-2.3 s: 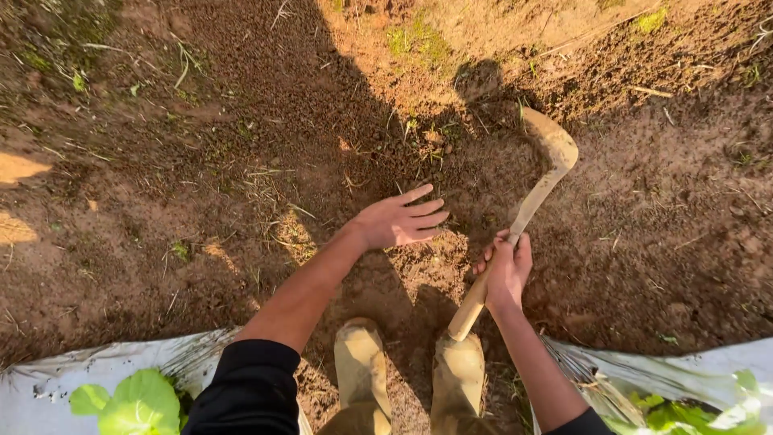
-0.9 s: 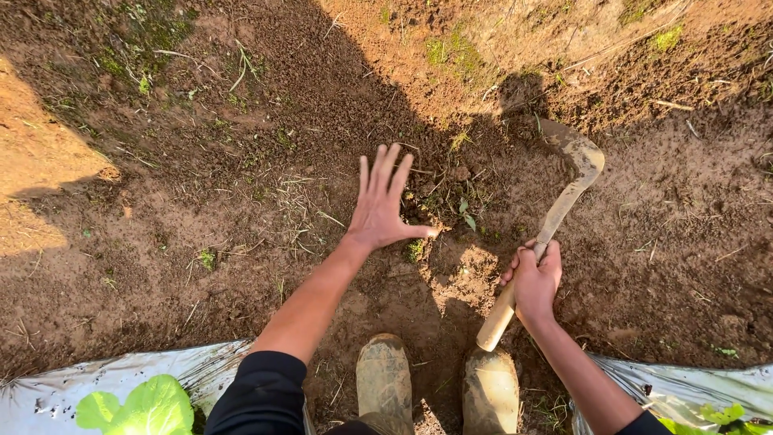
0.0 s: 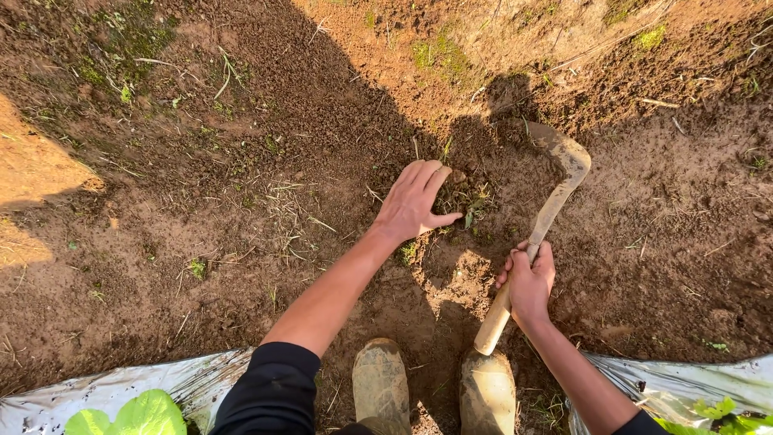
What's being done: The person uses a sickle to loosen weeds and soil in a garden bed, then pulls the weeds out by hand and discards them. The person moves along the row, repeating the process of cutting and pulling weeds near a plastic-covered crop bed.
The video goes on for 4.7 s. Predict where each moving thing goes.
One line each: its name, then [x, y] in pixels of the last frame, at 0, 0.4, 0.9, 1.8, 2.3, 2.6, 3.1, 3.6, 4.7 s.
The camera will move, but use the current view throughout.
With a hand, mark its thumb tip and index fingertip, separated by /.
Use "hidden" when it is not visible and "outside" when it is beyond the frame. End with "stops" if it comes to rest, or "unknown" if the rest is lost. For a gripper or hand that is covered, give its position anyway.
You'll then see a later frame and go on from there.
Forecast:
sickle with wooden handle: [550, 210] [553, 208] [557, 193] [564, 215] stops
left hand: [460, 218]/[448, 169] [471, 153]/[444, 140] [444, 150]/[447, 152] [472, 229]/[481, 177] [482, 221]/[488, 202] [464, 213]/[466, 190] [477, 226]/[492, 180] [471, 216]/[481, 186] [460, 203]/[460, 177]
right hand: [516, 252]/[520, 247] [520, 249]/[524, 240] [525, 245]/[527, 236] [534, 257]/[535, 254] [531, 256]/[532, 253] stops

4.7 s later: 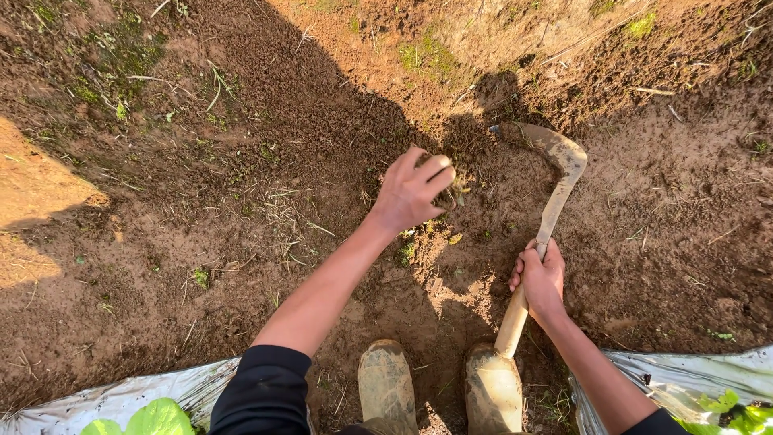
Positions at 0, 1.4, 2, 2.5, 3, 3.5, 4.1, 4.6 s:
sickle with wooden handle: [554, 208] [556, 208] outside outside outside outside outside outside
left hand: [456, 202]/[454, 176] [445, 219]/[458, 189] [353, 29]/outside unknown
right hand: [525, 253]/[526, 250] [527, 260]/[527, 257] outside unknown

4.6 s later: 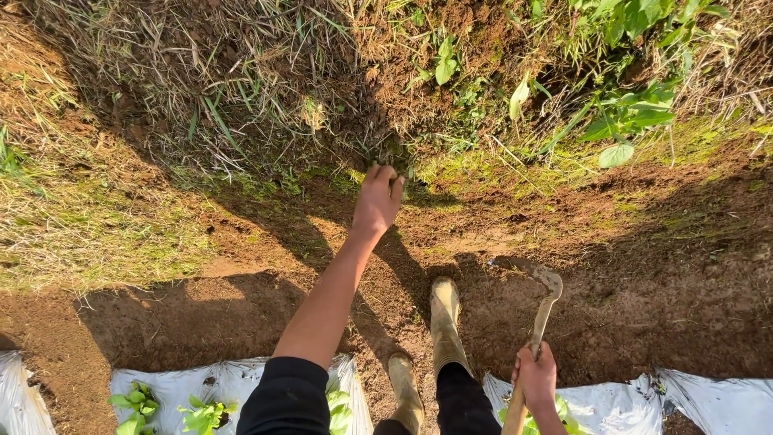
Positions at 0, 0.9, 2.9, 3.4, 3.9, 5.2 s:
sickle with wooden handle: [540, 320] [544, 345] hidden [452, 339] [325, 284] [278, 218]
small green weed tuft: [394, 180] [414, 284] hidden hidden hidden hidden
left hand: [403, 179]/[402, 187] [428, 291]/[421, 290] [492, 107]/[425, 33] [349, 367]/[351, 357] [274, 343]/[282, 332] [199, 248]/[201, 235]
right hand: [520, 353]/[525, 355] [525, 371]/[524, 373] unknown

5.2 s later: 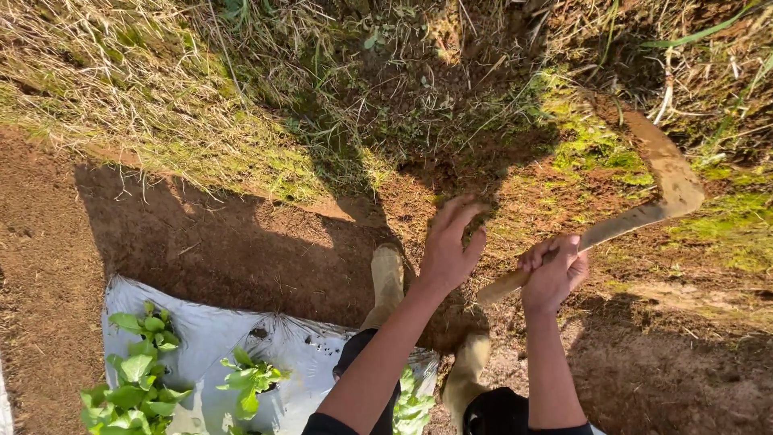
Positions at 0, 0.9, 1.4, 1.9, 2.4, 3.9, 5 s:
sickle with wooden handle: [618, 226] [543, 196] [588, 217] [585, 213] [585, 203] [580, 207] [532, 196]
left hand: [483, 227]/[486, 207] [473, 125]/[468, 99] [518, 131]/[508, 119] [514, 127]/[500, 127] [525, 130]/[504, 123] [507, 122]/[507, 125] [478, 147]/[473, 157]
right hand: [572, 238]/[548, 250] [513, 213]/[498, 220] [553, 218]/[532, 225] [547, 214]/[527, 221] [547, 205]/[527, 211] [544, 213]/[524, 219] [506, 216]/[493, 227]

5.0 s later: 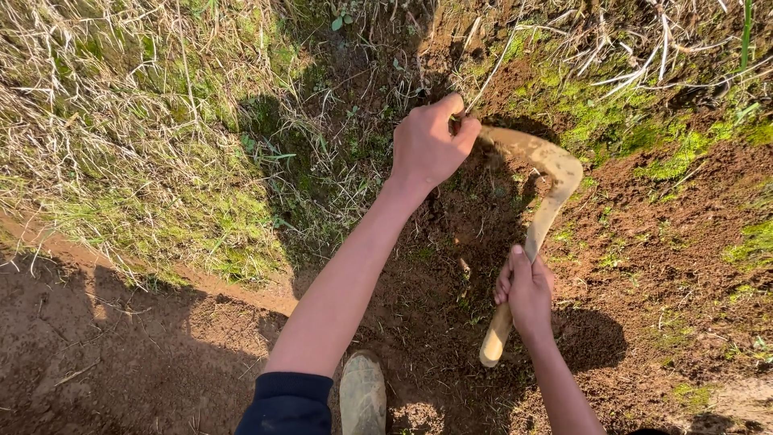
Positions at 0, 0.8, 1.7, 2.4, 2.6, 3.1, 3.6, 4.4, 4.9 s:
sickle with wooden handle: [546, 214] [584, 232] [569, 192] [483, 185] [521, 173] [531, 190] [526, 197] [523, 214] [542, 232]
left hand: [469, 120]/[465, 137] [465, 123]/[450, 120] [422, 124]/[410, 124] [381, 116]/[379, 109] [386, 118]/[379, 106] [413, 116]/[392, 112] [418, 117]/[417, 109] [425, 130]/[423, 127] [448, 147]/[443, 134]
right hand: [518, 249]/[505, 267] [538, 254]/[524, 277] [528, 223]/[504, 240] [467, 220]/[448, 241] [492, 207]/[470, 228] [498, 222]/[475, 240] [501, 228]/[479, 245] [499, 249]/[481, 268] [510, 261]/[490, 278]

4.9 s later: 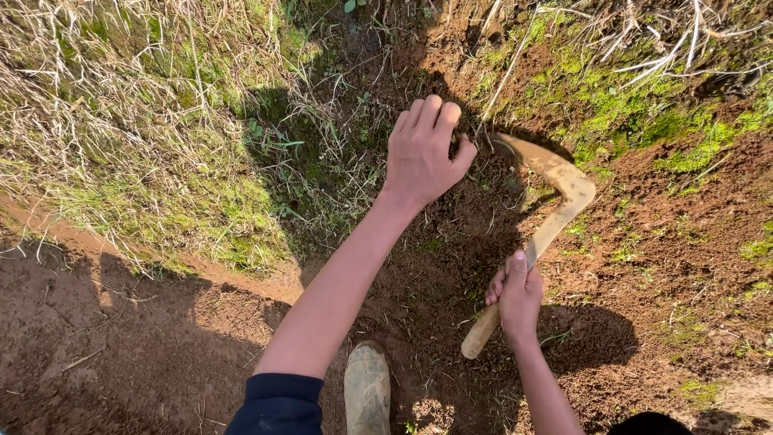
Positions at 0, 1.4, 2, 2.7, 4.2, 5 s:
sickle with wooden handle: [554, 225] [572, 208] [534, 221] [548, 206] [500, 199] [526, 187]
left hand: [462, 135]/[457, 122] [446, 154]/[419, 139] [427, 152]/[426, 149] [395, 162]/[368, 155] [371, 174]/[376, 185] [371, 176]/[375, 189]
right hand: [520, 253]/[500, 270] [536, 238]/[513, 254] [509, 252]/[491, 270] [513, 236]/[492, 252] [481, 227]/[464, 246] [494, 213]/[475, 231]

